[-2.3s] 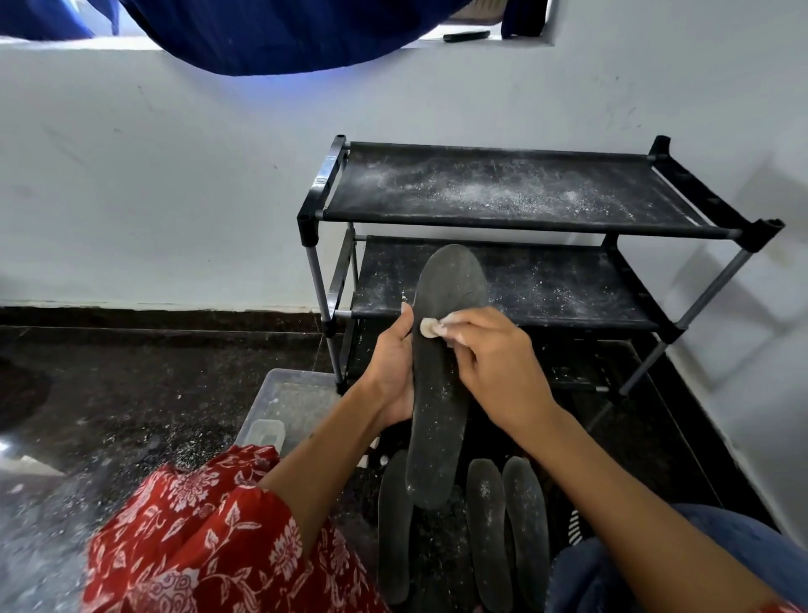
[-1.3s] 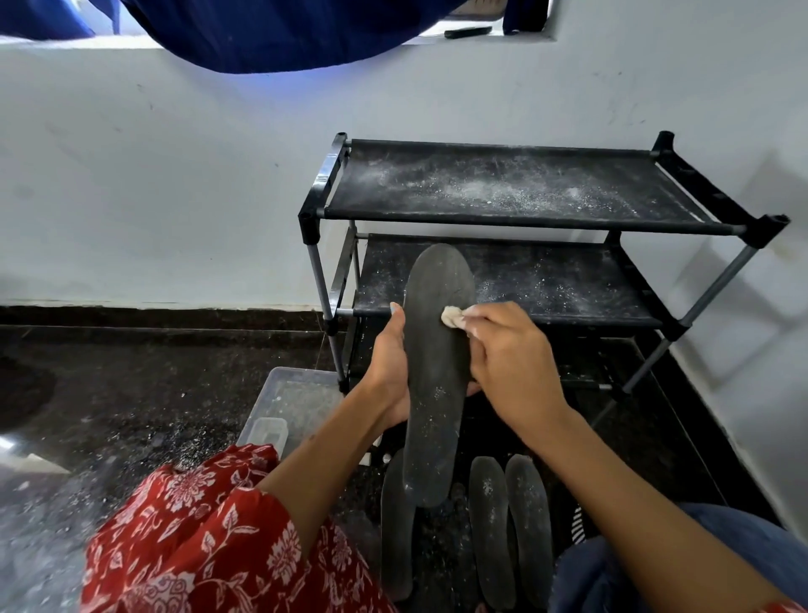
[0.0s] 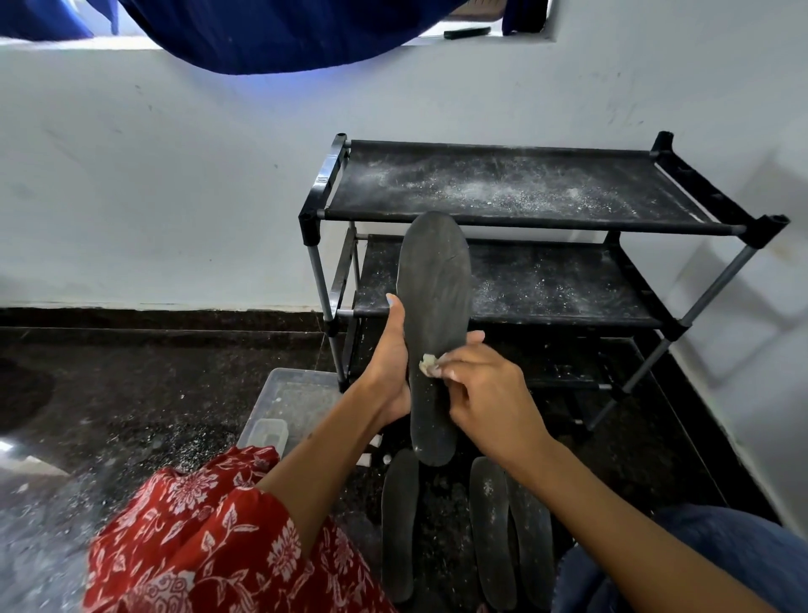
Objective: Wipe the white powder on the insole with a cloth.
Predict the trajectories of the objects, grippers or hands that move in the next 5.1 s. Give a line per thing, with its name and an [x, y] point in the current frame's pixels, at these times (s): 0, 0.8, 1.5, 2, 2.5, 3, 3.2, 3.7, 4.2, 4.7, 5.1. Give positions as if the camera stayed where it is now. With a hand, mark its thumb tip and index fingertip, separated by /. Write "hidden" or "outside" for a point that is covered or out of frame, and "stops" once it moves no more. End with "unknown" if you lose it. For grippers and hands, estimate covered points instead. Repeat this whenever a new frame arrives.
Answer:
dark grey insole: [434, 335] [438, 325] [429, 316] [422, 314] [415, 306] [411, 305] [426, 286] [427, 286] [425, 287] [420, 284] [414, 284]
small white cloth: [431, 365] [417, 354] [410, 388] [410, 392] [413, 390] [421, 393] [436, 351] [422, 350] [417, 368] [431, 359] [424, 376]
left hand: [393, 296]/[469, 331] [401, 298]/[460, 332] [396, 300]/[456, 327] [387, 298]/[445, 322] [381, 296]/[440, 314] [378, 292]/[440, 313] [395, 295]/[461, 324] [401, 298]/[460, 326] [396, 297]/[461, 326] [393, 295]/[456, 323] [390, 294]/[455, 322]
right hand: [441, 372]/[426, 379] [435, 362]/[420, 357] [423, 402]/[410, 400] [424, 407]/[410, 403] [427, 405]/[412, 399] [430, 404]/[420, 400] [446, 366]/[438, 358] [440, 367]/[425, 353] [438, 377]/[423, 375] [451, 371]/[436, 362] [442, 389]/[431, 383]

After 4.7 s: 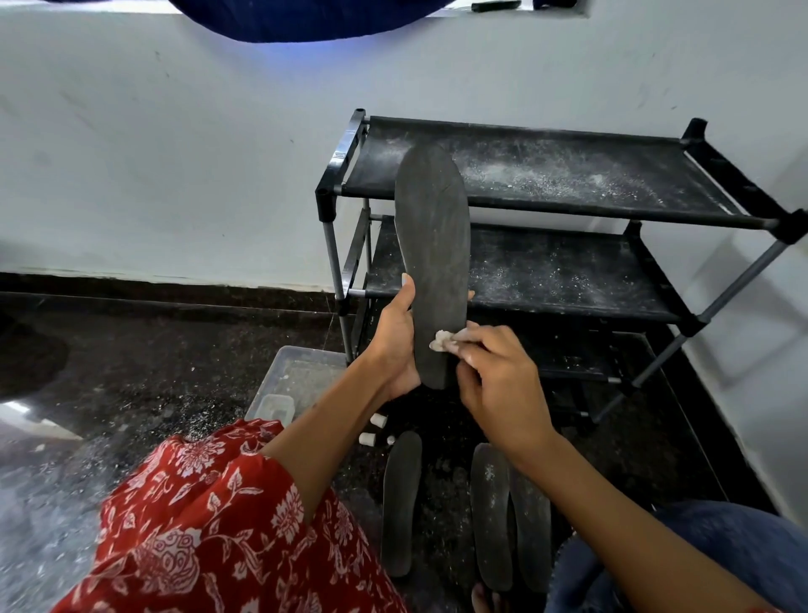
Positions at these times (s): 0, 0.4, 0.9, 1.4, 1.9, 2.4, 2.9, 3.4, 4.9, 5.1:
dark grey insole: [436, 265] [429, 265] [425, 266] [426, 270] [420, 268] [427, 274] [434, 289] [461, 301] [450, 337] [447, 368]
small white cloth: [443, 341] [435, 357] [443, 347] [443, 343] [444, 344] [440, 345] [432, 366] [444, 333] [451, 446] [484, 478]
left hand: [408, 275]/[470, 307] [405, 274]/[469, 306] [402, 276]/[465, 304] [401, 277]/[463, 306] [398, 277]/[459, 305] [402, 282]/[462, 311] [413, 290]/[464, 328] [432, 304]/[483, 335] [425, 335]/[471, 373] [426, 361]/[465, 397]
right hand: [463, 354]/[448, 344] [453, 371]/[443, 365] [457, 365]/[446, 354] [457, 361]/[448, 350] [456, 359]/[446, 348] [454, 359]/[443, 351] [446, 375]/[436, 373] [463, 356]/[443, 339] [451, 434]/[453, 425] [489, 475]/[476, 468]

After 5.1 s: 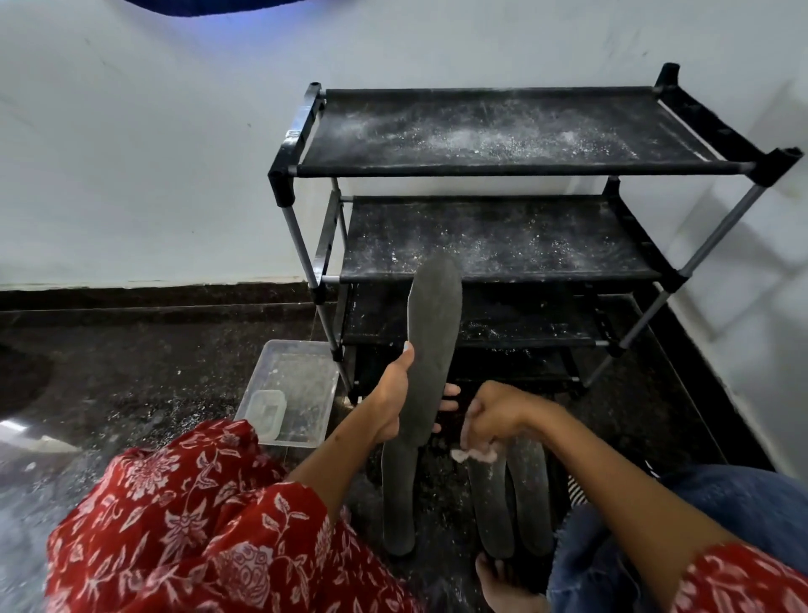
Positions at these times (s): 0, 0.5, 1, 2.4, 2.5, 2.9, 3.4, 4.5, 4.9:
dark grey insole: [431, 348] [432, 427] [431, 480] stops
lighter grey insole: [490, 493] [490, 493] [490, 493] [487, 475] [487, 475] [485, 471] [476, 433] [466, 363] [458, 360]
small white cloth: [472, 454] [452, 467] [462, 513] [495, 490] [490, 502] [488, 491] [478, 468] [486, 397] [491, 403]
left hand: [406, 342]/[450, 375] [415, 411]/[445, 437] [423, 490]/[436, 487] [470, 486]/[467, 483] [476, 489]/[476, 490] [473, 486]/[481, 493] [450, 442]/[464, 447] [417, 255]/[486, 292] [416, 268]/[484, 298]
right hand: [477, 450]/[463, 445] [461, 472]/[446, 462] [472, 519]/[472, 507] [494, 488]/[501, 491] [491, 503]/[501, 500] [489, 496]/[495, 491] [483, 462]/[490, 454] [499, 400]/[493, 382] [504, 399]/[484, 380]

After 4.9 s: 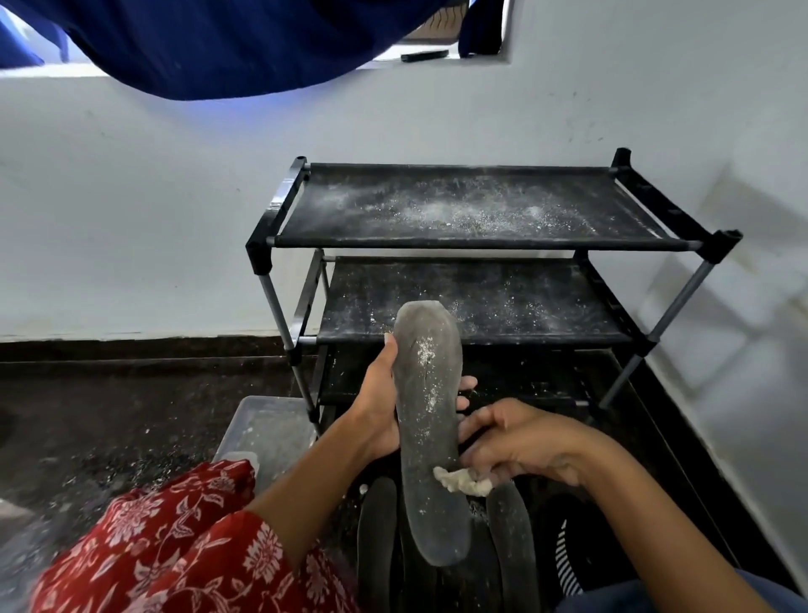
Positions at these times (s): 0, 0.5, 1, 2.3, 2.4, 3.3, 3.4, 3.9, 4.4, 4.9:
lighter grey insole: [429, 432] [451, 464] [454, 456] [455, 475] [456, 475] [449, 465] [451, 466] [443, 457] [449, 442] [455, 430]
small white cloth: [462, 480] [475, 351] [456, 368] [452, 368] [461, 359] [438, 373] [434, 384] [429, 387] [433, 391] [456, 364]
left hand: [388, 337]/[456, 366] [424, 357]/[491, 395] [427, 354]/[489, 389] [441, 369]/[489, 391] [447, 368]/[499, 398] [429, 360]/[478, 393] [426, 360]/[480, 390] [421, 354]/[478, 391] [435, 355]/[480, 387] [441, 366]/[467, 369]
right hand: [475, 476]/[454, 454] [488, 359]/[473, 336] [475, 381]/[463, 372] [463, 382]/[454, 370] [472, 371]/[465, 366] [455, 383]/[443, 372] [450, 391]/[432, 382] [444, 398]/[428, 384] [444, 402]/[431, 394] [473, 383]/[458, 367]

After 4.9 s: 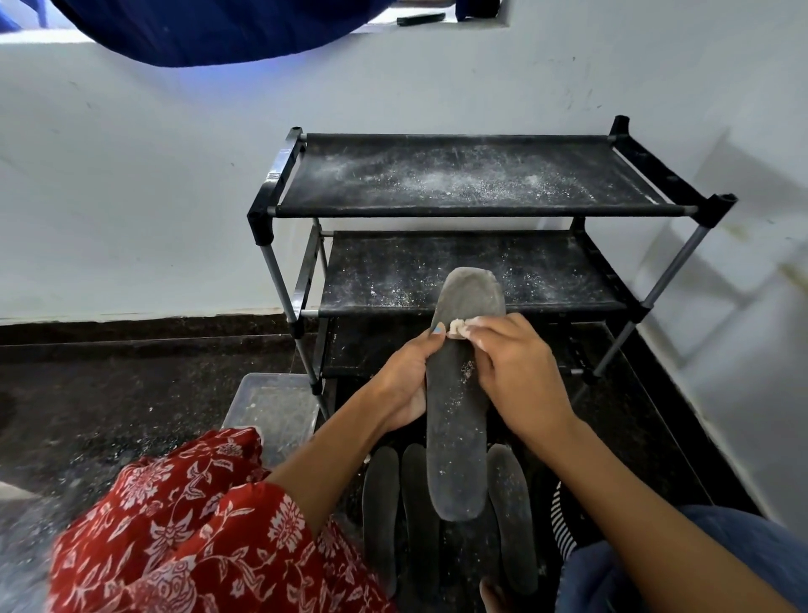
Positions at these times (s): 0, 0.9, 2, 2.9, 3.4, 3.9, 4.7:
lighter grey insole: [458, 393] [464, 386] [484, 362] [477, 360] [472, 342] [474, 341] [470, 352]
small white cloth: [460, 329] [465, 355] [479, 348] [473, 346] [457, 358] [446, 381] [483, 325]
left hand: [445, 331]/[469, 334] [460, 325]/[490, 345] [483, 320]/[513, 339] [476, 316]/[507, 339] [464, 316]/[496, 341] [462, 316]/[491, 337] [465, 322]/[490, 337]
right hand: [476, 346]/[461, 331] [483, 373]/[467, 360] [496, 357]/[478, 351] [489, 363]/[473, 351] [473, 373]/[456, 362] [459, 389]/[443, 383] [492, 346]/[486, 338]

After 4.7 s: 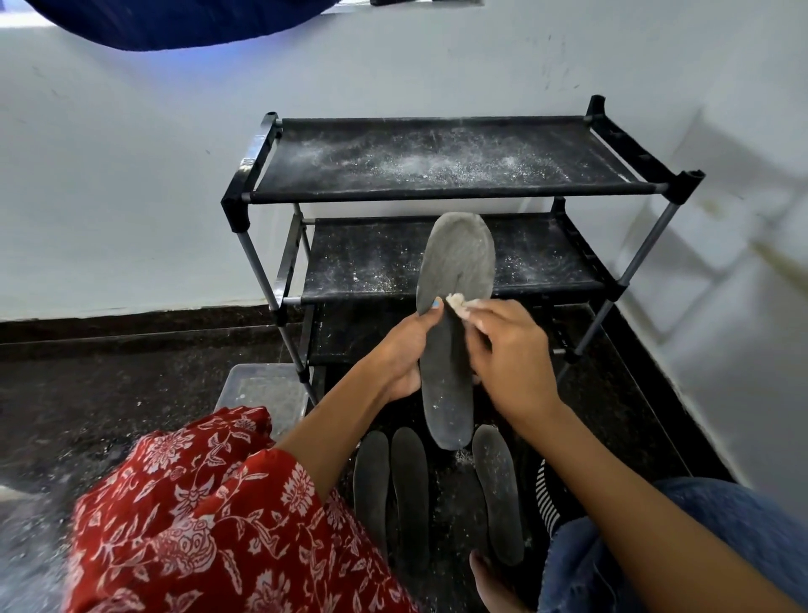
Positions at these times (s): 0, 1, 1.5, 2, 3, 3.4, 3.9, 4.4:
lighter grey insole: [448, 332] [438, 334] [444, 323] [446, 302] [445, 299] [457, 273] [454, 263] [440, 255]
small white cloth: [458, 305] [452, 329] [441, 342] [437, 342] [426, 351] [433, 335] [435, 329] [431, 328]
left hand: [443, 303]/[468, 317] [434, 301]/[462, 319] [440, 298]/[469, 322] [437, 298]/[471, 318] [437, 295]/[464, 312] [443, 298]/[474, 310] [443, 288]/[471, 301] [432, 284]/[466, 299]
right hand: [467, 325]/[461, 317] [449, 342]/[449, 317] [445, 348]/[443, 355] [448, 347]/[441, 350] [442, 359]/[431, 364] [446, 342]/[435, 348] [449, 338]/[435, 341] [447, 340]/[436, 341]

